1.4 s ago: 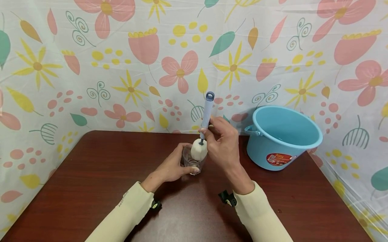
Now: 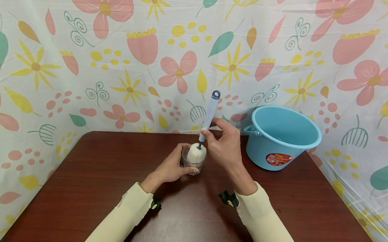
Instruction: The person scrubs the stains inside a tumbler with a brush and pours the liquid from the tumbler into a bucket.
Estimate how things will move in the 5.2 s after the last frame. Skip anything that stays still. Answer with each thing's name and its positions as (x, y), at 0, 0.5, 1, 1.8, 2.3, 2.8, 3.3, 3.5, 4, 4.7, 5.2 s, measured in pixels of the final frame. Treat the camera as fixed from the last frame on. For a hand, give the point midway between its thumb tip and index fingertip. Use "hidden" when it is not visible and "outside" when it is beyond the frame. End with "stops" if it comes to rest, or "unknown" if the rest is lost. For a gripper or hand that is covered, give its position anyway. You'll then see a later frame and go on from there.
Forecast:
sponge brush with pale blue handle: (204, 129) (204, 129) (202, 129) (201, 129) (201, 129) (201, 128) (201, 128) (201, 128) (202, 128) (201, 130) (198, 134)
right hand: (208, 124) (207, 124) (206, 124) (205, 124) (205, 125) (205, 124) (205, 123) (204, 123) (205, 123) (204, 125) (201, 133)

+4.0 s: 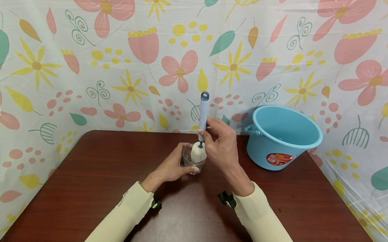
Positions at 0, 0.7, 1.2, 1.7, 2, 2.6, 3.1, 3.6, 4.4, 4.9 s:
sponge brush with pale blue handle: (202, 128) (201, 130) (199, 134) (198, 135) (198, 134) (201, 132) (204, 127) stops
right hand: (205, 123) (205, 124) (202, 133) (201, 134) (202, 134) (205, 130) (208, 125) stops

